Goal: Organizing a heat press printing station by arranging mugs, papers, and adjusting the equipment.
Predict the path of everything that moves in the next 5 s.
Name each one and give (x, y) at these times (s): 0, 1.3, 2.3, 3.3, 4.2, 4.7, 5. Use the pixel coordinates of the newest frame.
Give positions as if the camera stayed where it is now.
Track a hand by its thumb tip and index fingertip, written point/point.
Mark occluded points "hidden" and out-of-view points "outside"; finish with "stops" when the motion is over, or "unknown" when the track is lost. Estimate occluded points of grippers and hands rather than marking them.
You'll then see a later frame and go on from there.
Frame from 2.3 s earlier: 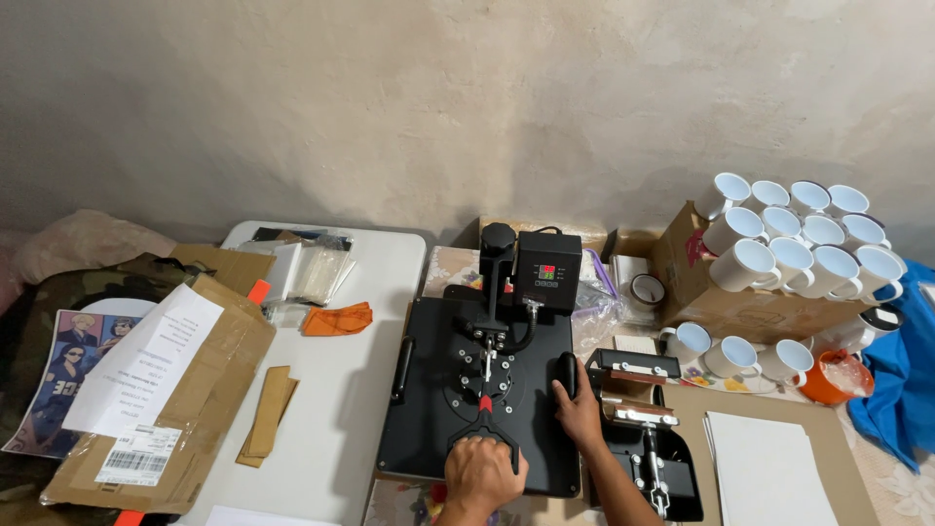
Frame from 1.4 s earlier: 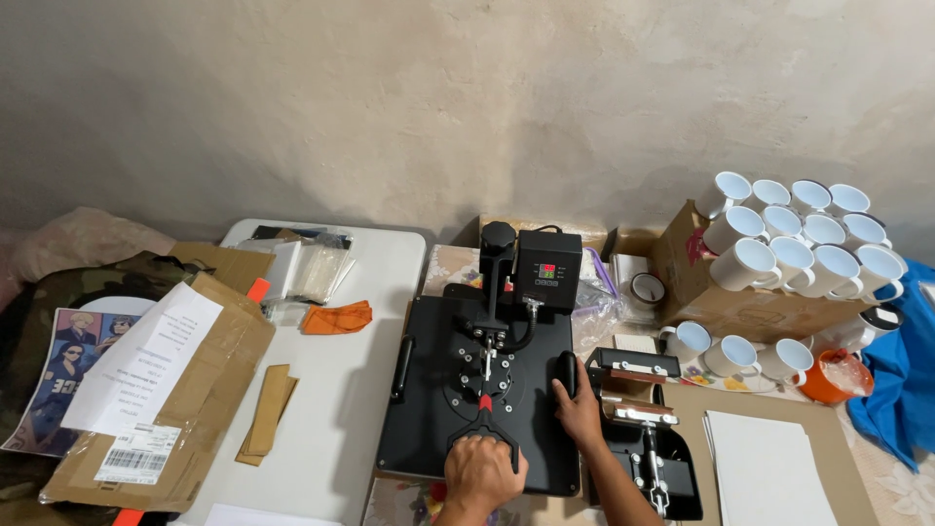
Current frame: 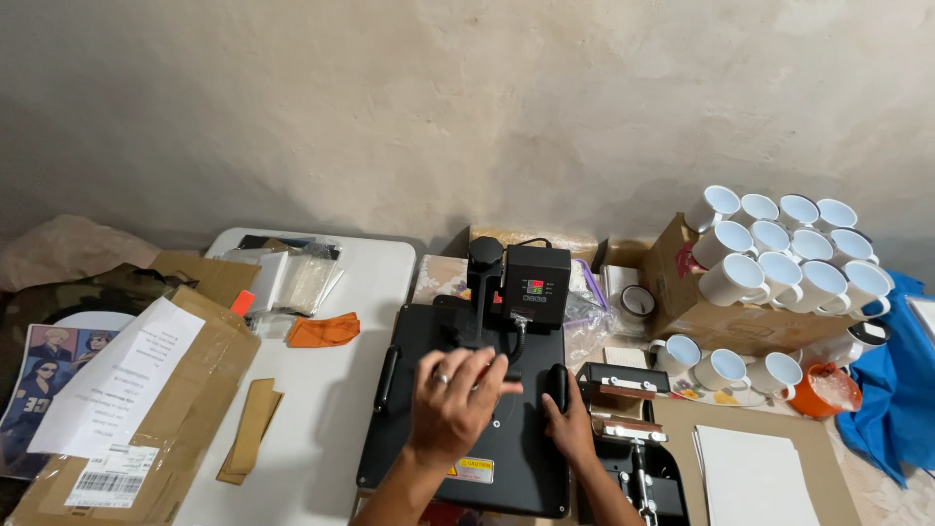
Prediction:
black heat press swing head with lever: (467, 402) (443, 385) (395, 308) stops
brown glossy protective sheet: hidden (546, 454) (467, 425) (477, 458) outside outside outside
left hand: (526, 381)/(504, 360) (549, 419)/(530, 398) (375, 387)/(357, 389) (353, 502)/(353, 502) outside (381, 511)/(382, 507) (381, 497)/(384, 479)
right hand: (545, 396)/(569, 367) (504, 461)/(508, 447) (552, 500)/(563, 488) outside/(610, 522) outside outside (560, 519)/(550, 510)

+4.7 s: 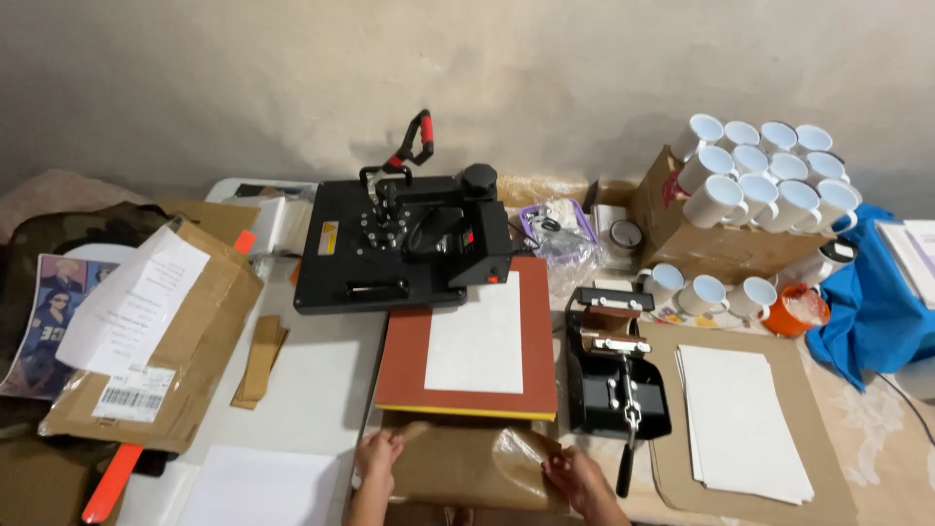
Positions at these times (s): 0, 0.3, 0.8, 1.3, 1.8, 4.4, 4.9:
brown glossy protective sheet: (470, 462) (461, 449) (539, 447) stops
white transfer paper sheet: (475, 339) (475, 339) (475, 339) (478, 338) (479, 392) outside outside
left hand: (388, 428)/(389, 425) (388, 416)/(389, 401) (396, 395)/(387, 387) (433, 353)/(438, 365) (440, 425)/(431, 427) outside outside
right hand: (563, 451)/(556, 451) (554, 430)/(545, 424) (550, 410)/(562, 400) (523, 376)/(521, 376) (530, 452)/(537, 439) unknown

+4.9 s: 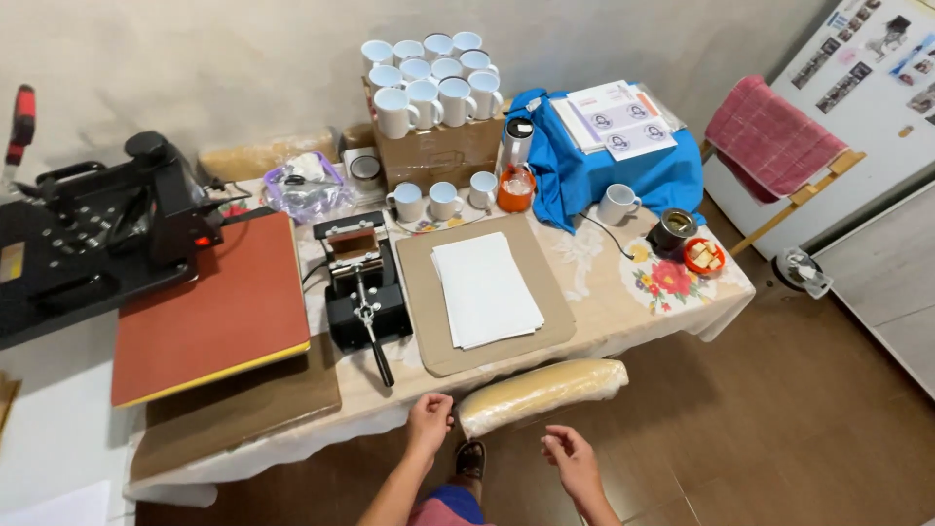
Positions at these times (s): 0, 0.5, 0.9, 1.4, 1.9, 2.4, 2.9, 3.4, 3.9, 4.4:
white transfer paper sheet: (486, 288) (486, 288) (486, 288) (495, 279) (499, 285) (505, 289) (507, 289) (533, 273) (469, 285) (307, 342)
left hand: (450, 398)/(450, 401) (480, 331)/(454, 339) (483, 330)/(451, 341) (487, 328)/(479, 335) (499, 328)/(490, 342) (498, 351)/(498, 351) (511, 332)/(503, 342) (556, 316)/(550, 316) (388, 322)/(365, 308) (251, 407)/(253, 403)
right hand: (549, 438)/(545, 429) (561, 380)/(559, 376) (577, 372)/(574, 371) (605, 349)/(599, 346) (607, 338)/(599, 337) (565, 303)/(570, 300) (562, 306)/(568, 299) (579, 292)/(573, 290) (538, 274)/(529, 264) (388, 277)/(388, 264)

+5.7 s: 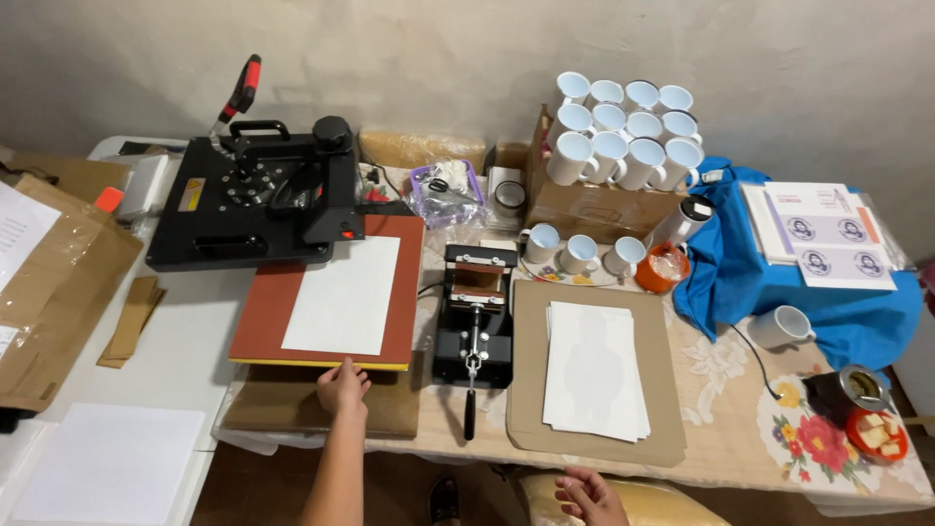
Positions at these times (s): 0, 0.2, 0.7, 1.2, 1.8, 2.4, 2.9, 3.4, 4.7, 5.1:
metal mate cup with straw: (850, 394) (850, 394) (850, 394) (850, 394) (854, 387) (891, 415) outside (905, 420) (871, 401) (926, 413)
left hand: (347, 358)/(346, 367) (381, 395)/(375, 400) (641, 501)/(634, 497) (809, 452)/(795, 428) (906, 416)/(863, 363) outside/(896, 388) outside outside/(917, 399) outside/(876, 374) outside
right hand: (565, 478)/(563, 469) (593, 488)/(590, 480) outside outside outside (885, 432)/(885, 406) (875, 435)/(875, 420) (887, 434)/(884, 423) outside outside

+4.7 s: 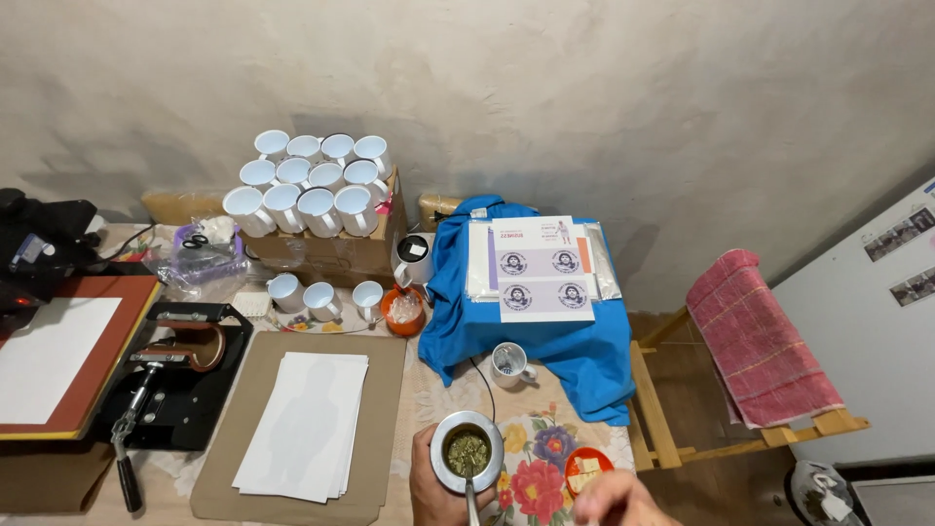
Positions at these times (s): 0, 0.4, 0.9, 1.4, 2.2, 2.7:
metal mate cup with straw: (466, 451) (473, 467) (470, 511) outside outside outside
left hand: (503, 482)/(443, 424) (504, 512)/(452, 433) (455, 503)/(454, 469) outside/(493, 481) outside/(497, 478) outside/(461, 481)
right hand: outside/(592, 506) outside/(525, 441) outside/(520, 443) outside/(519, 455) outside/(527, 474) outside/(507, 483)

